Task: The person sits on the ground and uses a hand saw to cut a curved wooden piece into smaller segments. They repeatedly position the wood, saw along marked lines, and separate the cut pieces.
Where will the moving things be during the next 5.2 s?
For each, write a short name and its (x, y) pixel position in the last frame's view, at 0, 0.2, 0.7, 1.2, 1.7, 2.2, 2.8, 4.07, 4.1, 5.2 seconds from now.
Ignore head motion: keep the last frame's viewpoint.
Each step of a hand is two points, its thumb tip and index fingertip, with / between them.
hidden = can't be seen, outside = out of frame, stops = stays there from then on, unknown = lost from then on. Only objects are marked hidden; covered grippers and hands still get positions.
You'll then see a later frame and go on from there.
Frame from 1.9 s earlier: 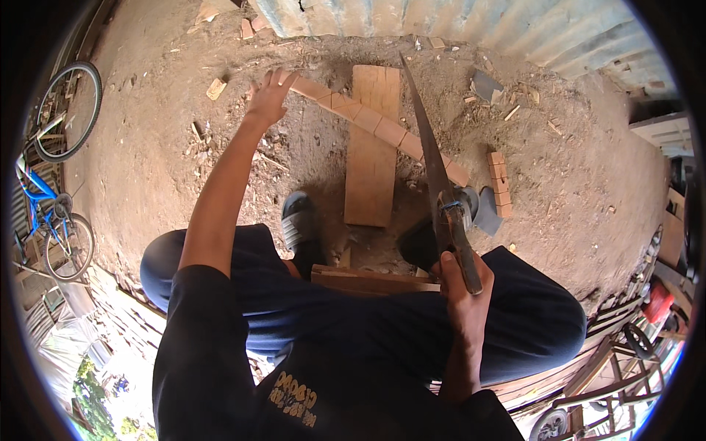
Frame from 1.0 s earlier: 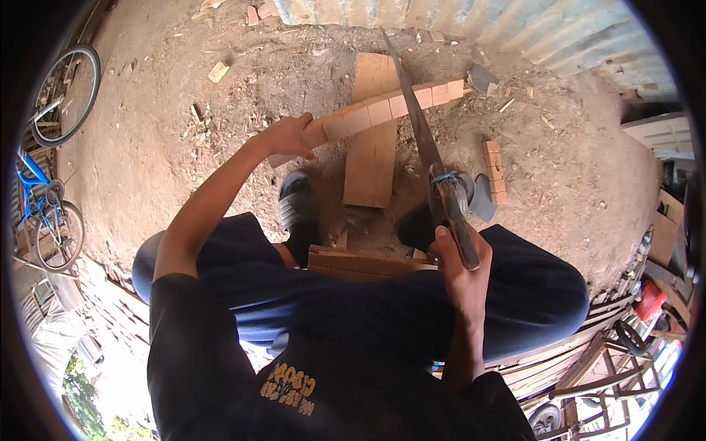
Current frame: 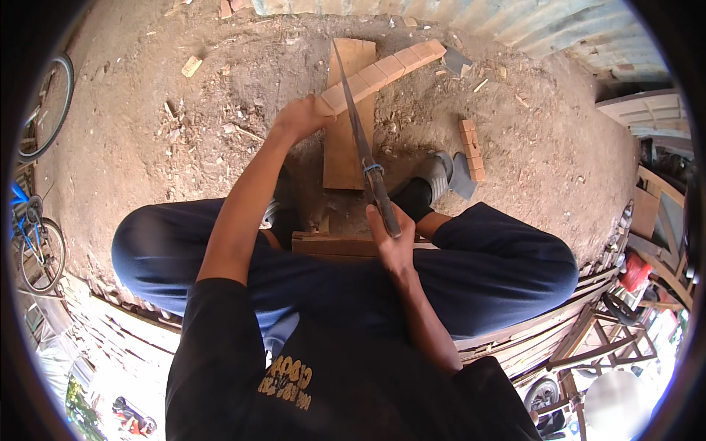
hand saw: (367, 160) (367, 161) (364, 168) (351, 163) (358, 152) (358, 148) (352, 146) (348, 149) (348, 149) (342, 147)
long wooden strip with marked lines: (370, 79) (371, 81) (378, 93) (365, 90) (360, 98) (359, 91) (358, 84) (352, 91) stops
left hand: (333, 121)/(311, 104) (337, 122)/(313, 108) (331, 131)/(302, 116) (328, 129)/(304, 119) (336, 137)/(315, 121) (331, 127)/(315, 117) (327, 111)/(318, 115) stops
right hand: (371, 207)/(373, 218) (369, 207)/(370, 218) (357, 206)/(358, 210) (347, 202)/(351, 202) (358, 193)/(359, 195) (359, 190)/(362, 194) (352, 188)/(358, 191) (351, 191)/(357, 195) (352, 191)/(357, 195) (340, 201)/(351, 201)

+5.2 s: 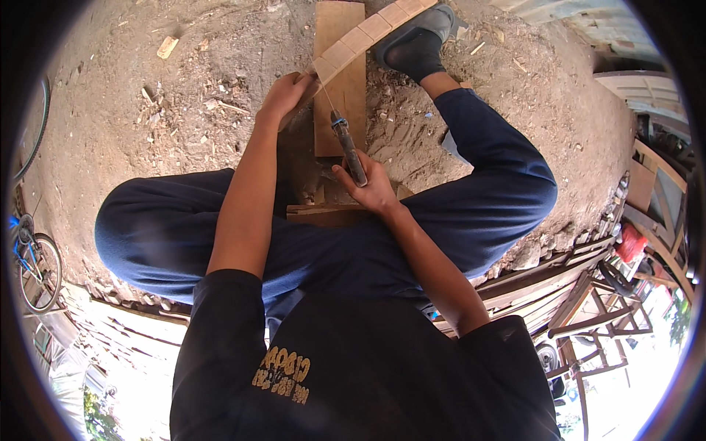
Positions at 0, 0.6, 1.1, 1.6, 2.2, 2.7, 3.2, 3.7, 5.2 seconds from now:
hand saw: (334, 114) (334, 114) (334, 115) (334, 114) (356, 101) (413, 97) (432, 93) (424, 93) (369, 101)
long wooden strip with marked lines: (343, 51) (343, 51) (343, 51) (343, 51) (339, 53) (339, 52) (333, 49) (323, 68) (314, 57)
left hand: (310, 76)/(304, 80) (311, 76)/(304, 81) (310, 75)/(303, 80) (310, 75)/(304, 80) (317, 76)/(306, 86) (318, 84)/(298, 66) (311, 55)/(340, 63) (317, 81)/(336, 64) (348, 75)/(328, 44)
right hand: (335, 170)/(347, 169) (336, 170)/(347, 171) (335, 171)/(346, 170) (335, 171)/(346, 170) (358, 159)/(362, 165) (394, 155)/(394, 167) (409, 145)/(406, 162) (403, 143)/(401, 162) (361, 144)/(367, 158)

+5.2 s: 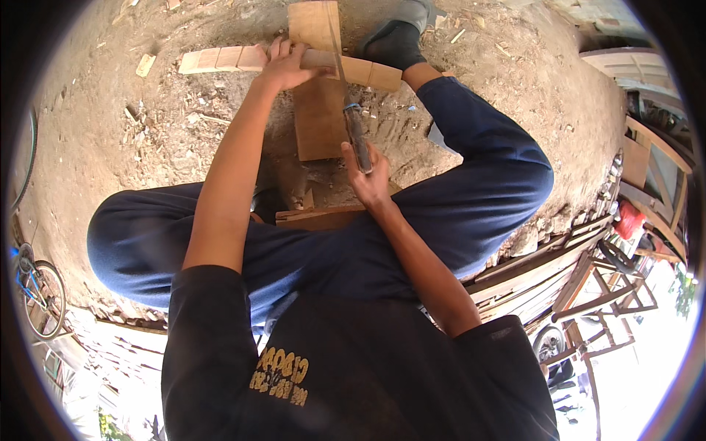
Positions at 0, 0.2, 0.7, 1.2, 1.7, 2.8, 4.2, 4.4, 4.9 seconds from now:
left hand: (326, 74)/(304, 44) (325, 71)/(303, 43) (322, 71)/(304, 41) (322, 71)/(301, 44) (319, 72)/(299, 44) (319, 73)/(289, 44) (316, 72)/(289, 45) (317, 73)/(288, 44) (303, 67)/(283, 42)
right hand: (343, 144)/(352, 157) (342, 144)/(346, 152) (339, 145)/(346, 155) (342, 147)/(347, 159) (349, 151)/(354, 160) (356, 151)/(361, 162) (354, 142)/(357, 154) (356, 149)/(358, 160) (357, 151)/(361, 161)

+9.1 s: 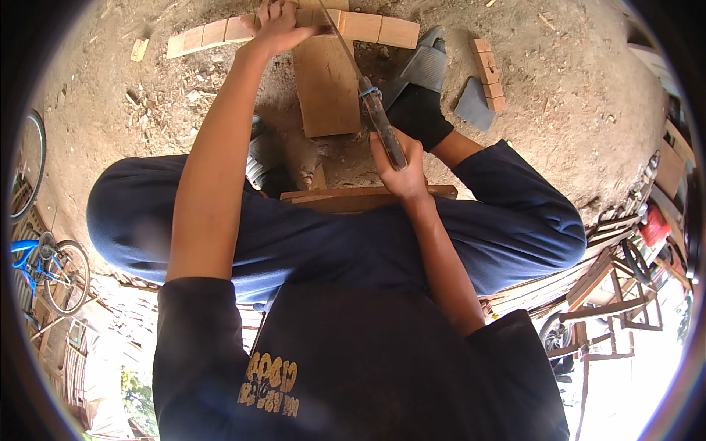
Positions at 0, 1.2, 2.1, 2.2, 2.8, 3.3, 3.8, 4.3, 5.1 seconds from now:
hand saw: (364, 83) (363, 59) (363, 73) (363, 70) (364, 72) (360, 71) (353, 60) (364, 73) (356, 63)
right hand: (372, 131)/(376, 143) (370, 115)/(374, 128) (371, 123)/(376, 134) (370, 119)/(374, 130) (367, 123)/(373, 136) (365, 120)/(371, 133) (360, 115)/(365, 126) (368, 122)/(372, 131) (364, 113)/(370, 125)

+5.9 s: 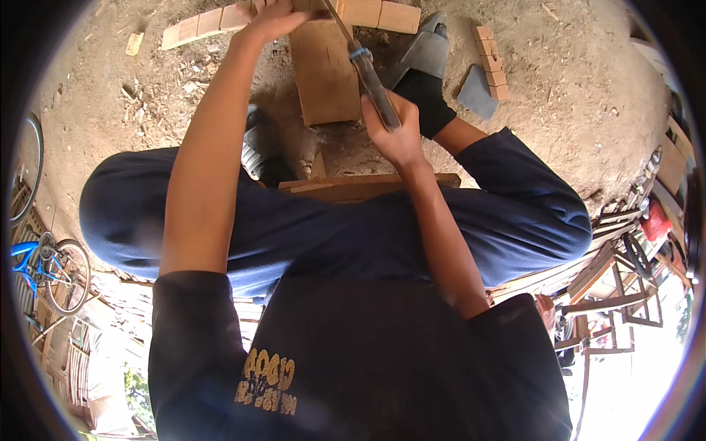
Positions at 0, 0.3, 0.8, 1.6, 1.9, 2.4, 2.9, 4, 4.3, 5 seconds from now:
hand saw: (354, 45) (358, 36) (359, 54) (356, 43) (364, 52) (347, 32) (369, 60) (357, 59) (352, 56) (332, 28)
long wooden strip with marked lines: (290, 10) (296, 5) (290, 6) (293, 6) (294, 9) (314, 11) (299, 10) (290, 7) stops
left hand: (317, 15)/outside (315, 11)/outside (315, 14)/outside (315, 26)/outside (321, 24)/outside (314, 22)/outside (319, 23)/outside (313, 26)/outside (306, 26)/outside (301, 26)/outside
right hand: (368, 102)/(372, 113) (366, 90)/(369, 101) (369, 106)/(372, 116) (365, 94)/(371, 108) (372, 104)/(377, 118) (358, 83)/(363, 94) (375, 106)/(380, 116) (366, 117)/(371, 120) (361, 111)/(369, 114) (336, 91)/(346, 87)

